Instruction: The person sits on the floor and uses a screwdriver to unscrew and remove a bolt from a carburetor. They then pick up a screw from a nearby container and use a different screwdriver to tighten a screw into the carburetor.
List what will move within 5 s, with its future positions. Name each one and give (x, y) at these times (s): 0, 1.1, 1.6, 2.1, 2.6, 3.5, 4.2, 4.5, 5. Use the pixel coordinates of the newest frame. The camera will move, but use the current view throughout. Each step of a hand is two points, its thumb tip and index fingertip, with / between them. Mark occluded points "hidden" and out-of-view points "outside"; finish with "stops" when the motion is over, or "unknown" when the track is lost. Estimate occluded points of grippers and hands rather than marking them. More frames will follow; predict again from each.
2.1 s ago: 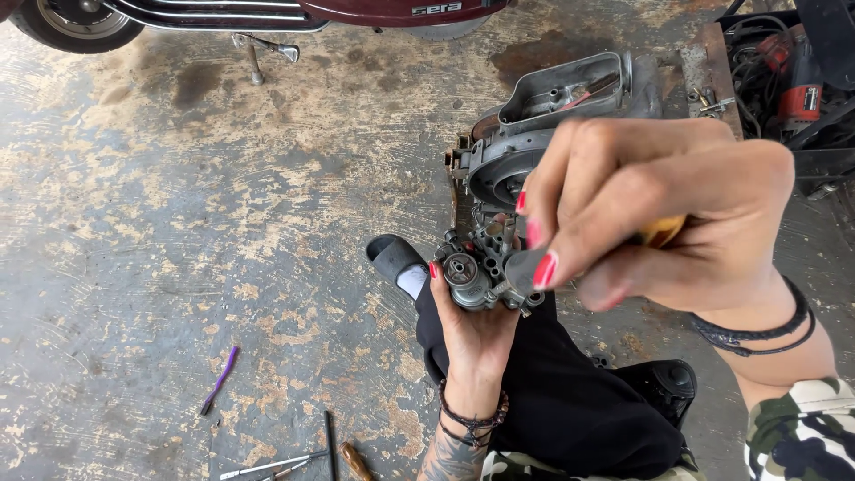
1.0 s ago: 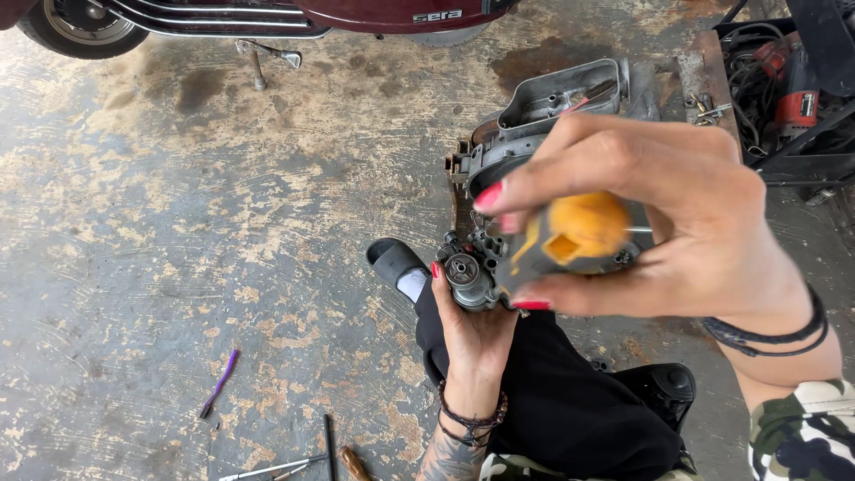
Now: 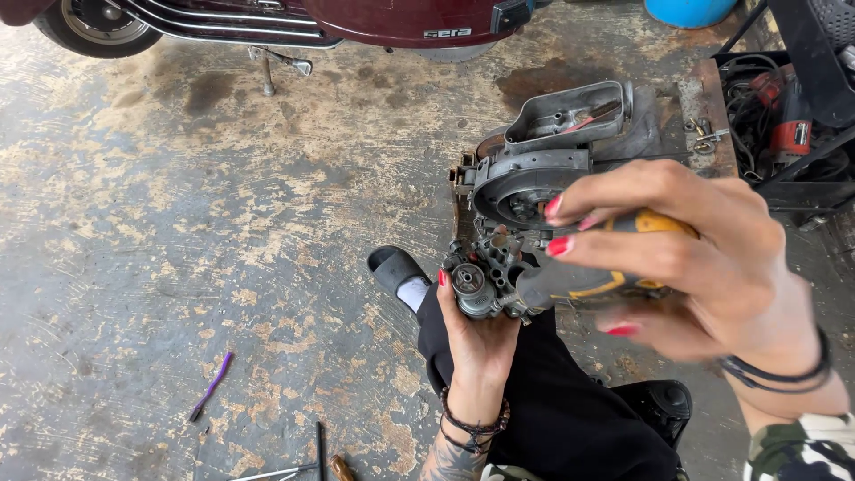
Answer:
gray metal carburetor: (490, 275) (505, 310) (501, 312) (503, 312) stops
gray and yellow screwdriver: (588, 274) (706, 399) (705, 384) (715, 364) (727, 376) (736, 383) (729, 386) (734, 377) (725, 380)
left hand: (445, 276)/(495, 236) (503, 345)/(491, 289) (500, 346)/(490, 295) (504, 344)/(494, 295) (506, 345)/(495, 296) (507, 347)/(493, 299) (507, 351)/(495, 296) stops
right hand: (612, 325)/(563, 251) (728, 442)/(756, 393) (745, 432)/(760, 367) (747, 413)/(750, 335) (769, 426)/(761, 359) (781, 424)/(768, 358) (777, 443)/(790, 344) (796, 445)/(781, 360) (829, 459)/(804, 351)

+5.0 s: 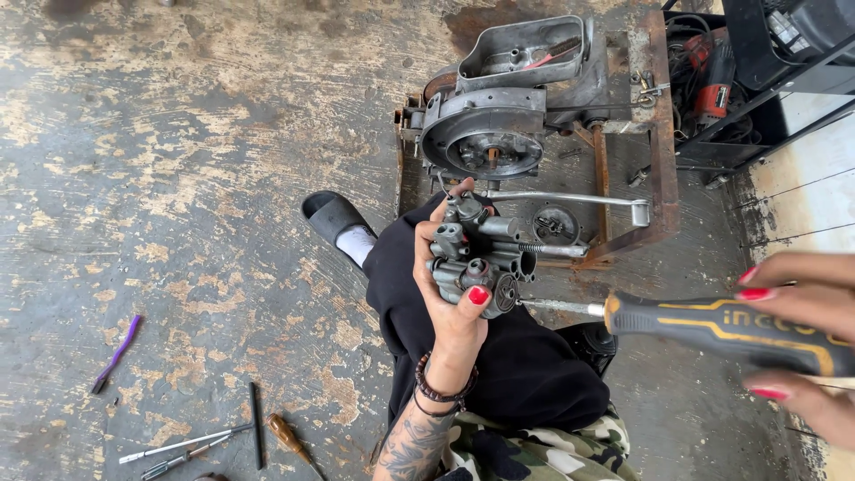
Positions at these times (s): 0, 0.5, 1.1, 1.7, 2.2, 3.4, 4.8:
gray and yellow screwdriver: (675, 319) (673, 329) (668, 339) (674, 323) (669, 330) (668, 323) (669, 317)
right hand: (759, 386)/(752, 289) (718, 391)/(748, 318) (726, 404)/(725, 322) (719, 391)/(758, 308) (733, 385)/(732, 324) (725, 380)/(731, 326) (722, 388)/(740, 300)

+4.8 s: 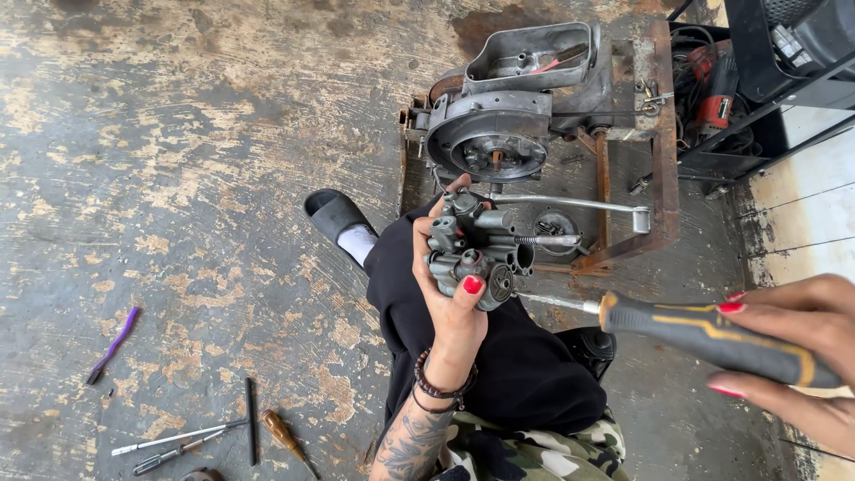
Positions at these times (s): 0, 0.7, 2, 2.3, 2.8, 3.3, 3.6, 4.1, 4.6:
gray and yellow screwdriver: (668, 322) (663, 327) (670, 324) (663, 322) (661, 315) (669, 312) (677, 302) (673, 316) (668, 317)
right hand: (719, 393)/(738, 306) (687, 377)/(713, 316) (716, 389)/(738, 310) (692, 381)/(725, 313) (692, 349)/(725, 296) (726, 350)/(744, 283) (732, 360)/(731, 268) (717, 360)/(738, 311) (700, 363)/(720, 290)

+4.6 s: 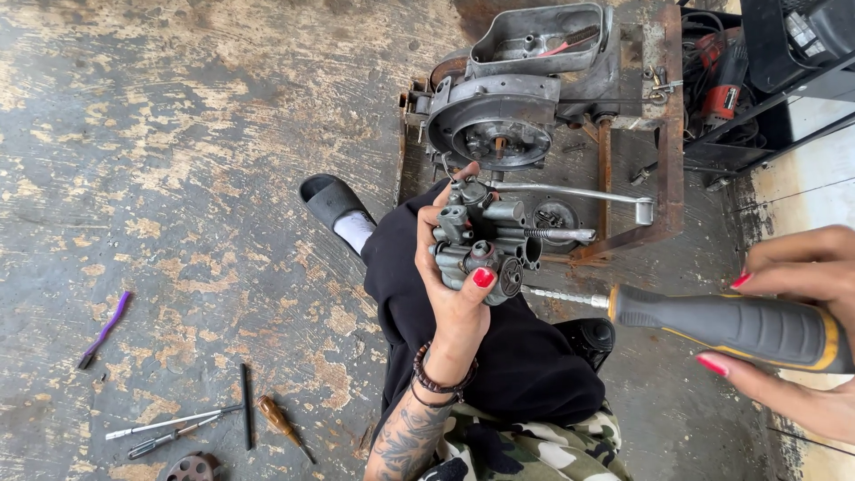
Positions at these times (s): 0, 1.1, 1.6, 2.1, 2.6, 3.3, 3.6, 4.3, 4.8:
gray metal carburetor: (481, 239) (482, 240) (496, 249) stops
gray and yellow screwdriver: (679, 314) (680, 319) (675, 331) (682, 333) (676, 346) (678, 344) (678, 344) (679, 338) (688, 328)
left hand: (489, 273)/(464, 224) (490, 276)/(467, 222) (514, 287)/(485, 235) (509, 287)/(484, 232) (502, 287)/(479, 232) (500, 288)/(479, 232) (498, 289)/(479, 232) (513, 286)/(489, 231) (521, 296)/(488, 238)
right hand: (710, 361)/(735, 287) (724, 362)/(722, 339) (705, 387)/(702, 316) (713, 375)/(701, 310) (705, 389)/(706, 330) (711, 388)/(709, 325) (713, 391)/(710, 323) (710, 379)/(707, 327) (722, 343)/(700, 322)

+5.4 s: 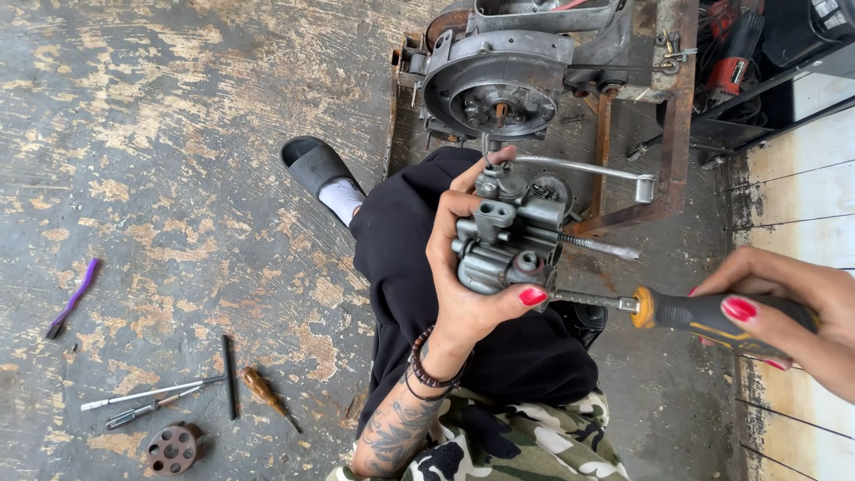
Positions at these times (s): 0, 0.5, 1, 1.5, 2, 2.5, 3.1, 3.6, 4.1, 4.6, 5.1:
gray and yellow screwdriver: (688, 313) (706, 327) (700, 333) (693, 335) (694, 324) (694, 323) (688, 352) (686, 331) (685, 314) (701, 320) (699, 326)
left hand: (534, 291)/(500, 219) (524, 286)/(491, 213) (524, 287)/(493, 216) (531, 285)/(498, 213) (529, 290)/(496, 212) (526, 289)/(494, 215) (531, 282)/(496, 211) (535, 272)/(496, 209) (561, 285)/(509, 218) (524, 274)/(490, 207) (524, 281)/(491, 210)
right hand: (729, 302)/(701, 308) (722, 373)/(734, 306) (713, 379)/(723, 311) (707, 382)/(724, 313) (709, 358)/(699, 306) (704, 354)/(700, 302) (700, 386)/(710, 326) (701, 370)/(693, 309) (709, 312)/(685, 306) (725, 353)/(717, 298) (723, 360)/(716, 303)

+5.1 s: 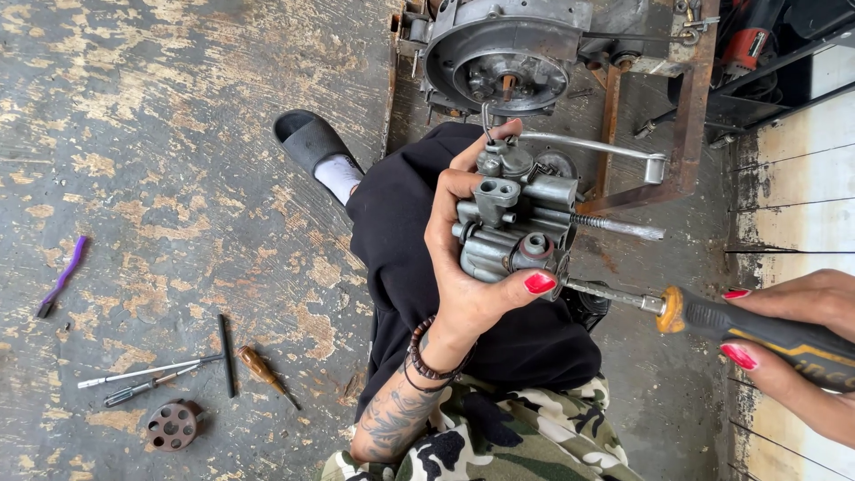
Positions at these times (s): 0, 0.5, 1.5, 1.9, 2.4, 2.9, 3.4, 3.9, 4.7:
gray and yellow screwdriver: (715, 319) (713, 325) (703, 305) (698, 305) (710, 320) (708, 334) (704, 337) (702, 324) (692, 317)
left hand: (543, 281)/(504, 197) (546, 282)/(504, 199) (572, 273)/(517, 196) (577, 285)/(521, 203) (522, 279)/(487, 200) (524, 283)/(491, 200) (541, 289)/(498, 204) (562, 277)/(512, 202) (514, 295)/(490, 210)
right hand: (739, 355)/(736, 296) (739, 360)/(737, 299) (721, 312)/(701, 297) (721, 298)/(696, 299) (731, 372)/(727, 296) (738, 379)/(734, 305) (730, 388)/(720, 304) (715, 359)/(706, 296) (718, 318)/(680, 306)

